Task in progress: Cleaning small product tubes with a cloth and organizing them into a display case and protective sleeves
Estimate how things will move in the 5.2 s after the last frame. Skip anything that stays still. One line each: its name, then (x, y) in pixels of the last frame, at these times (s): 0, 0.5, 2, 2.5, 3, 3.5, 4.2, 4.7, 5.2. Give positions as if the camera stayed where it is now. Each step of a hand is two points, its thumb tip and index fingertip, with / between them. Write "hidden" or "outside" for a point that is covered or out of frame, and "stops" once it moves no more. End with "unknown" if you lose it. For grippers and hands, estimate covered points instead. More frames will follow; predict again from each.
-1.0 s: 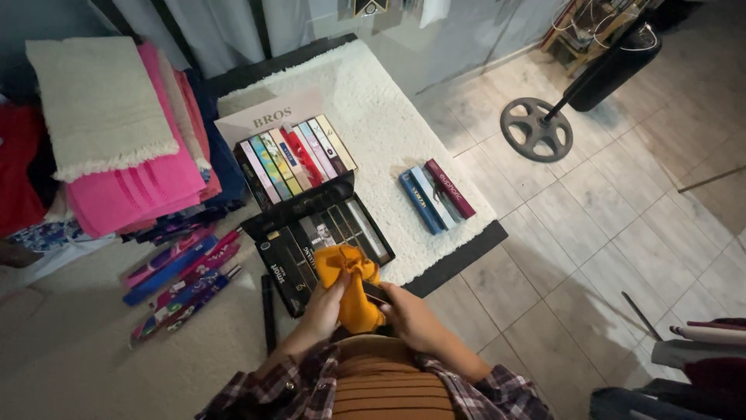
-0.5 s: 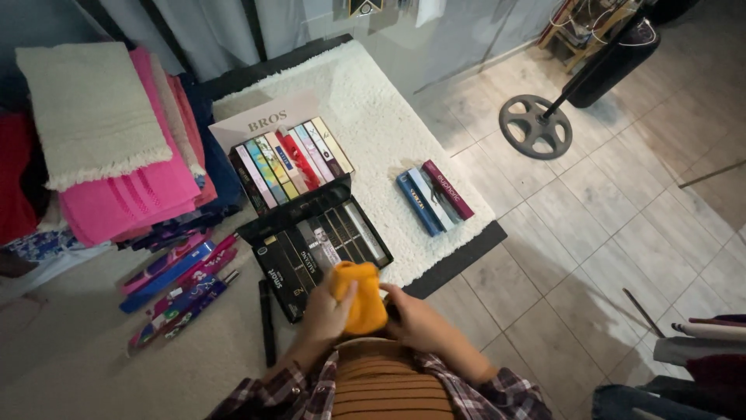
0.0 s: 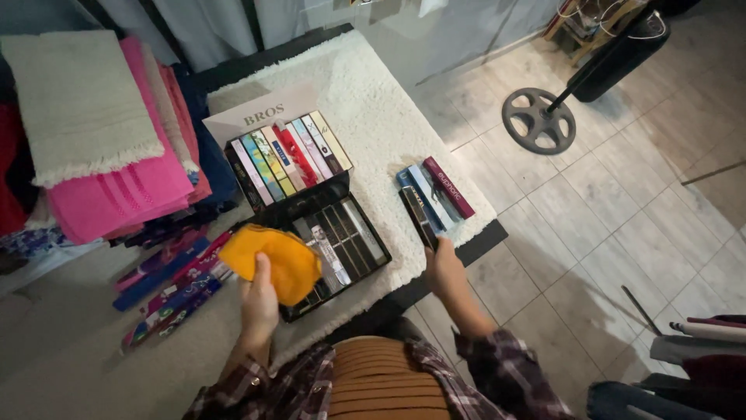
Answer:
orange cleaning cloth: (274, 261) (208, 278) (184, 288) (282, 273) (323, 299) (311, 292) (236, 282) (292, 307) (300, 298)
slim black perfume box with gold trim: (417, 217) (403, 202) (409, 211) stops
slim white patterned perfume box: (330, 254) (330, 254) (328, 248) (310, 262) hidden hidden (315, 347) (337, 385) (335, 375)
left hand: (265, 252)/(271, 244) (194, 271)/(194, 267) (139, 305)/(167, 281) (240, 278)/(274, 252) (344, 312)/(344, 293) (328, 296)/(326, 289) (251, 284)/(249, 268) (293, 307)/(305, 304) (315, 309)/(314, 297)
right hand: (426, 247)/(435, 244) (418, 235)/(424, 226) (372, 266)/(377, 250) (368, 268)/(377, 253) (341, 319)/(340, 289) (332, 325)/(334, 304) (349, 330)/(346, 310) (334, 361)/(331, 325) (325, 311)/(307, 336)

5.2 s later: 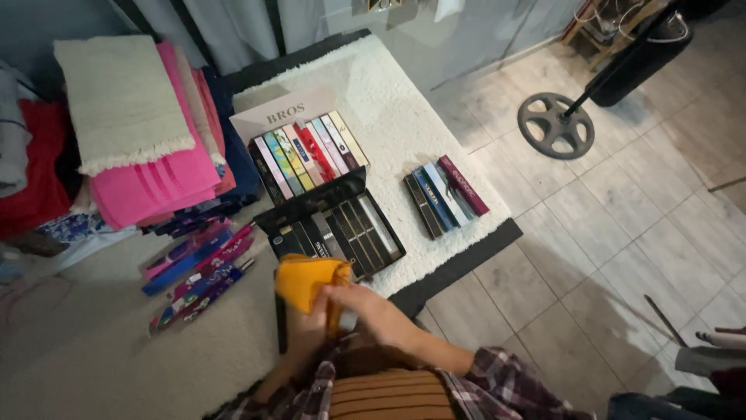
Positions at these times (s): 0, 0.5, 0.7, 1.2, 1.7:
orange cleaning cloth: (312, 283) (326, 280) (376, 313) (324, 263) (317, 271)
slim white patterned perfume box: (347, 316) (379, 291) (374, 291) (363, 292) (366, 296)
left hand: (327, 295)/(326, 284) (341, 304)/(342, 267) (375, 319)/(368, 288) (315, 261)/(315, 255) (309, 251)/(324, 259)
right hand: (337, 291)/(319, 316) (369, 268)/(361, 284) (370, 311)/(362, 304) (384, 295)/(375, 300) (395, 296)/(381, 304)

